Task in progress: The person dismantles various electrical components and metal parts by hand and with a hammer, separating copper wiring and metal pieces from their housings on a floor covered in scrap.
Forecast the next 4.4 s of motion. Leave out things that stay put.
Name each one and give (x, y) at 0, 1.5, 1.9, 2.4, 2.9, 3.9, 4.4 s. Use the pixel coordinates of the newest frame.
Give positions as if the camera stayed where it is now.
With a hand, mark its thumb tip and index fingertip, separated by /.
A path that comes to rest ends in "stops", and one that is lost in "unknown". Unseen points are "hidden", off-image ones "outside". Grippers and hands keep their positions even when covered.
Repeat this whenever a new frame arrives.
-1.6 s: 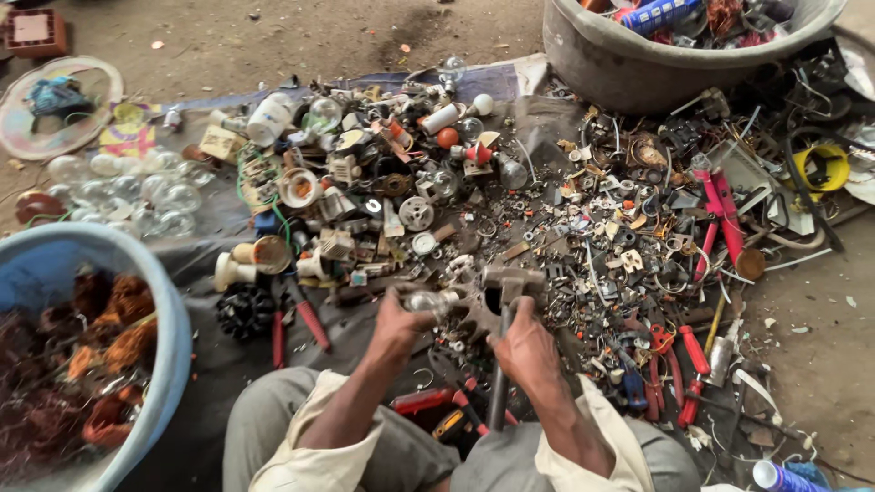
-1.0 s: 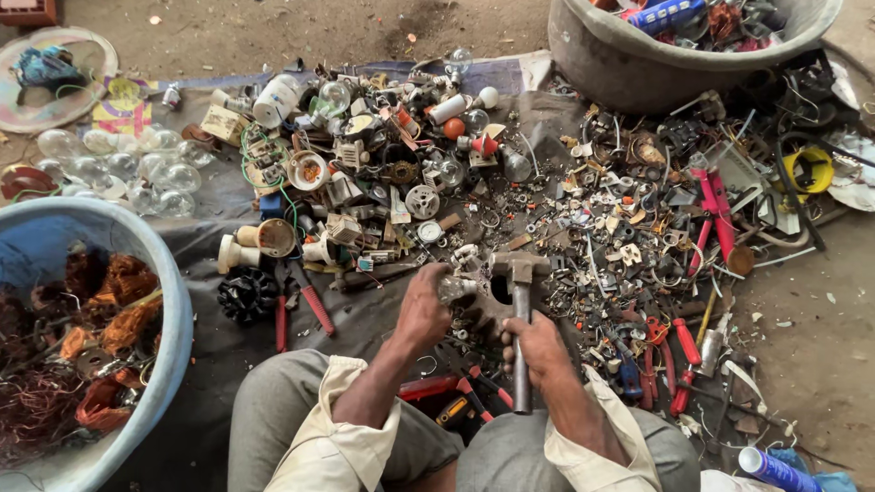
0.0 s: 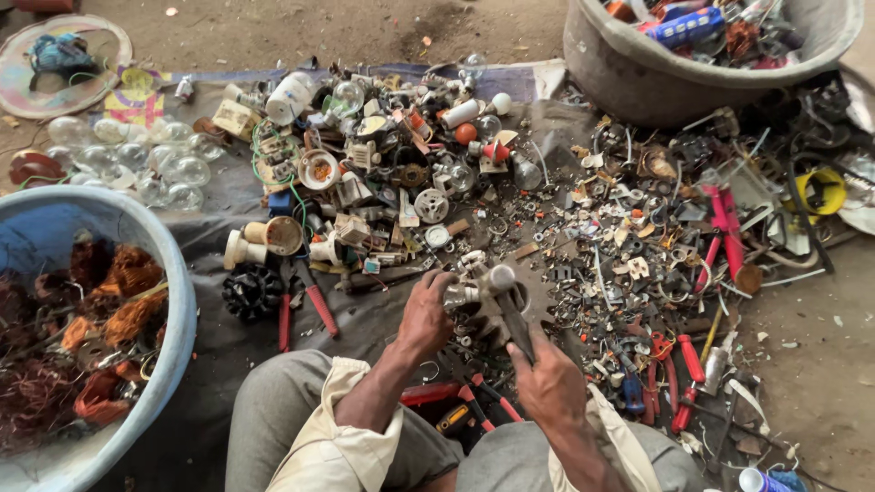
metal hammer: (513, 314) (524, 315) (532, 316) (513, 325) (518, 321) (523, 315) (529, 331)
clear glass light bulb: (455, 297) (459, 301) (458, 307) (454, 305) (460, 309) (452, 304) (367, 230)
left hand: (433, 314)/(456, 278) (458, 322)/(457, 288) (460, 326)/(459, 299) (462, 320)/(461, 300) (462, 326)/(465, 295) (452, 326)/(456, 292) (381, 238)/(373, 215)
right hand: (512, 350)/(524, 340) (518, 343)/(536, 325) (526, 346)/(544, 321) (510, 351)/(526, 339) (517, 352)/(536, 327) (516, 345)/(525, 333) (519, 332)/(516, 342)

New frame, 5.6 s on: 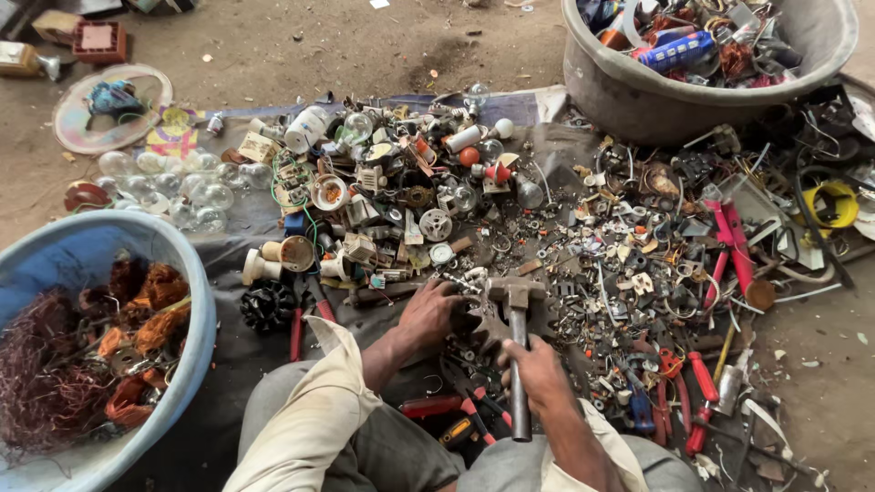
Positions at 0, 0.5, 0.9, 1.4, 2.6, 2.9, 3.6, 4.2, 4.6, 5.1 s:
metal hammer: (518, 336) (519, 332) (525, 311) (502, 322) (518, 334) stops
left hand: (446, 314)/(467, 297) (476, 317)/(474, 299) (473, 311)/(465, 262) (473, 307)/(459, 255) (489, 311)/(481, 290) (491, 308)/(480, 300) (474, 293)/(477, 290) (472, 294)/(479, 298) (475, 294)/(478, 301) (468, 300)/(478, 308)
right hand: (508, 341)/(505, 343) (517, 328)/(509, 336) (516, 339)/(536, 313) (501, 346)/(514, 333) (489, 323)/(493, 298) (497, 320)/(502, 320) (500, 315)/(498, 312) (496, 318)/(500, 317) (498, 318)/(500, 313) (490, 320)/(496, 322)

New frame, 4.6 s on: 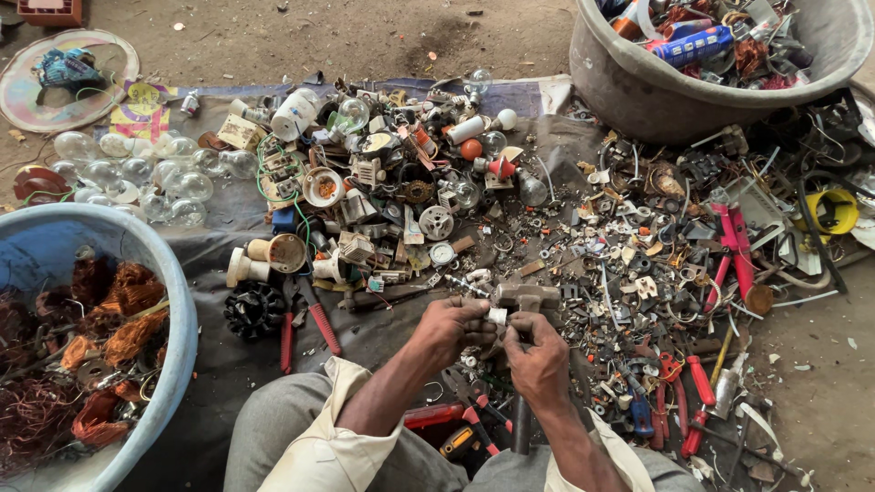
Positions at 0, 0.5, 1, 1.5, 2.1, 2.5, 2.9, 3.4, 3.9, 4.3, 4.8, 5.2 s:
small metal bulb cap: (498, 316) (494, 320) (506, 316) (515, 317) (519, 314) (491, 327) (497, 316) (494, 326) hidden hidden hidden hidden
dusty grey light bulb: (533, 191) (533, 191) (533, 191) (533, 191) (533, 191) (533, 191) (533, 191) (533, 191) (533, 191) (530, 180) (516, 186) (453, 277)
left hand: (483, 302)/(485, 309) (474, 307)/(484, 315) (501, 330)/(502, 311) (452, 291)/(459, 273) (302, 199)/(300, 202) (471, 316)/(478, 311) (485, 316)/(496, 312) (470, 309)/(469, 289) (419, 251)/(414, 241) (429, 246)/(427, 238) (451, 247)/(455, 243) (467, 299)/(456, 272)
right hand: (508, 329)/(511, 324) (500, 331)/(507, 333) (515, 323)/(516, 321) (531, 317)/(533, 308) (518, 320)/(521, 306) (489, 339)/(489, 314) (497, 327)/(498, 310) (494, 338)/(497, 325) (672, 143)/(692, 129) (526, 197)/(542, 175) (515, 210)/(536, 201) (529, 338)/(552, 322)

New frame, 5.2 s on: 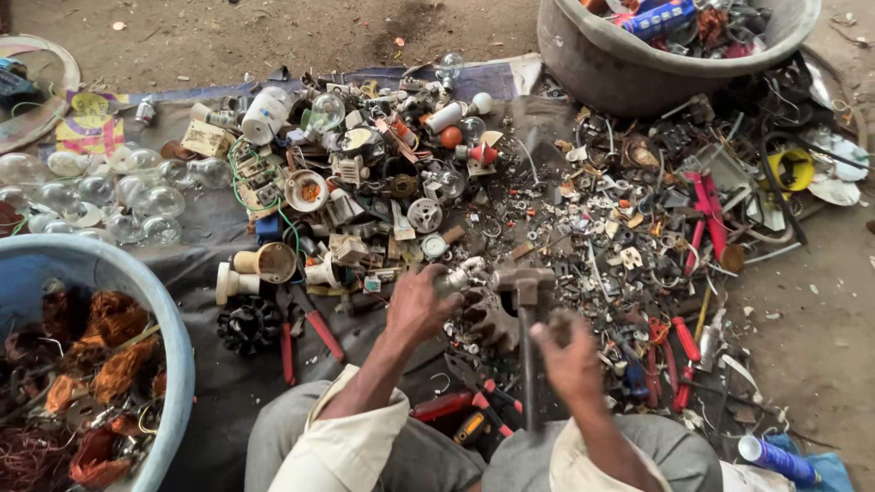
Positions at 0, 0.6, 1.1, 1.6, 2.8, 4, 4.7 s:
dusty grey light bulb: (444, 280) (435, 261) (465, 306) (468, 319) stops
left hand: (458, 300)/(444, 273) (446, 283)/(439, 272) (454, 319)/(454, 290) (473, 326)/(461, 302) (473, 328)/(464, 300) (472, 328)/(467, 303) (462, 321)/(466, 303)
right hand: (523, 331)/(543, 313) (521, 346)/(531, 334) (539, 346)/(526, 337) (520, 353)/(521, 367) (524, 358)/(528, 364) (516, 355)/(520, 358) (515, 358)/(522, 358)

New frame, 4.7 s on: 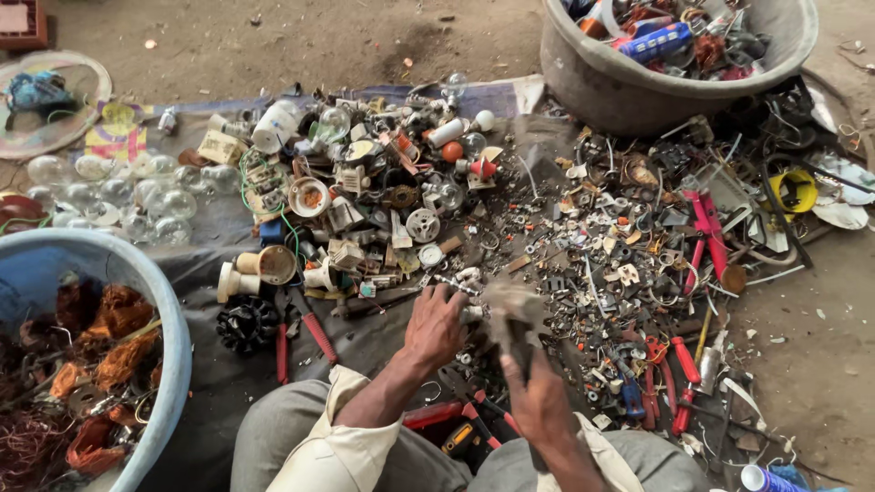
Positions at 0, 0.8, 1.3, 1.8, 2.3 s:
left hand: (459, 319)/(464, 302) (468, 309)/(466, 316) (470, 319)/(462, 311) (478, 324)/(472, 305) (473, 330)/(460, 311)

